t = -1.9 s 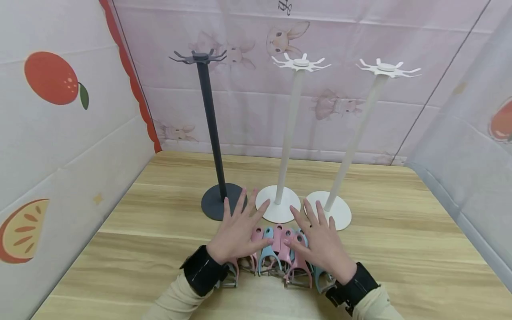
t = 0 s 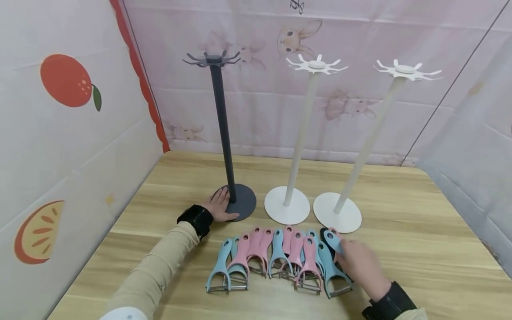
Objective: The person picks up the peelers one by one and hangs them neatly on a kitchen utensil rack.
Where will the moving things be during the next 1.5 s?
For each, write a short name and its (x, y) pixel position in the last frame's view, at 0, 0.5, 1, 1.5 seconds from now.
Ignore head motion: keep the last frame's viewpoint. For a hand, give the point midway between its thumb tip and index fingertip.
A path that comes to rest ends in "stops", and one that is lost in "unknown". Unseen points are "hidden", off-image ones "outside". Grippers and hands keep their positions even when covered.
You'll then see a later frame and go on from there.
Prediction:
light blue peeler: (334, 243) (302, 183) (242, 95) (224, 87)
right hand: (335, 253) (300, 187) (237, 102) (221, 90)

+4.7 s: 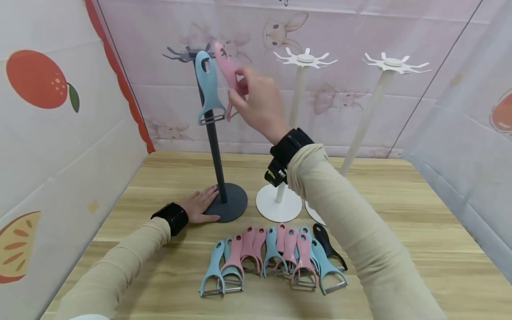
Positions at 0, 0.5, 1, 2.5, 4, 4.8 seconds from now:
black peeler: (327, 245) (327, 245) (327, 245) (319, 232) (314, 212) (252, 94)
right hand: (230, 82) (230, 98) (277, 182) (313, 249) (311, 212) (250, 96)

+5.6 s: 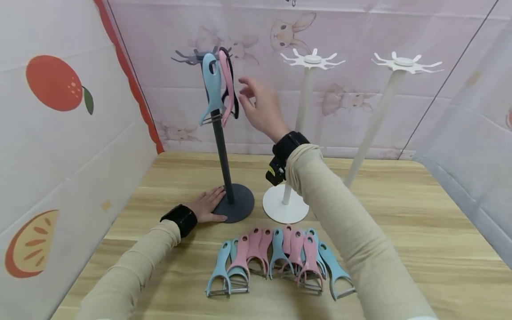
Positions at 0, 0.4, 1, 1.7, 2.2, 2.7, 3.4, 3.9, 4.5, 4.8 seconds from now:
light blue peeler: (221, 268) (221, 268) (221, 268) (223, 257) (211, 255) (202, 179) (190, 83) (198, 89) stops
right hand: (236, 89) (242, 149) (235, 201) (234, 207) stops

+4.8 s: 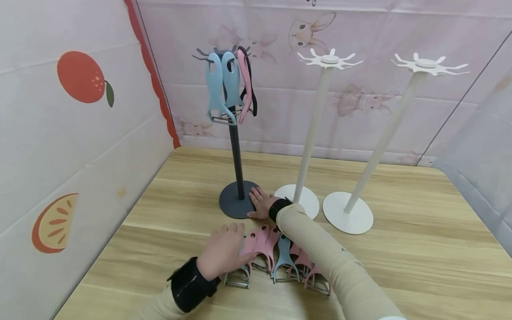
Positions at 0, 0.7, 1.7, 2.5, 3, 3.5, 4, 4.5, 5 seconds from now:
pink peeler: (247, 248) (245, 243) (191, 100) (201, 85) stops
light blue peeler: (342, 290) (342, 290) (342, 290) (342, 290) (342, 290) (342, 290) (342, 290) (342, 290) (347, 272)
left hand: (246, 241) (242, 253) (195, 115) (201, 102) (211, 154) (242, 182) (259, 195) (273, 196) (284, 195)
right hand: (245, 203) (245, 203) (245, 203) (245, 203) (245, 199) (264, 202) (297, 224) (328, 253) (341, 276)

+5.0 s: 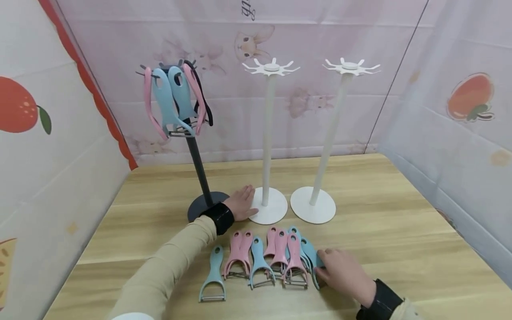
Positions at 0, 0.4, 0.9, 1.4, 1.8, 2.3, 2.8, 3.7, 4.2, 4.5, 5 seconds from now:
light blue peeler: (314, 259) (311, 253) (316, 239) (306, 164) (295, 102) (283, 98) stops
pink peeler: (294, 260) (294, 260) (294, 260) (294, 260) (294, 260) (294, 260) (294, 260) (294, 260) (299, 265) (298, 253) (302, 203)
right hand: (313, 265) (313, 269) (318, 252) (304, 175) (290, 118) (278, 111) (289, 140) (287, 244) (290, 247) (290, 241) (298, 197)

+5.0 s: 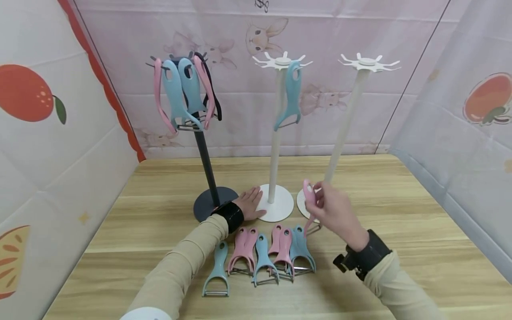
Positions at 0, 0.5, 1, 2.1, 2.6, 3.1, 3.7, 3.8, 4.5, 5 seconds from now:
pink peeler: (310, 204) (322, 136) (317, 90) (303, 90) stops
right hand: (306, 196) (319, 130) (314, 80) (304, 92) (301, 136) (293, 189) (296, 239) (296, 243) (294, 250) (297, 248)

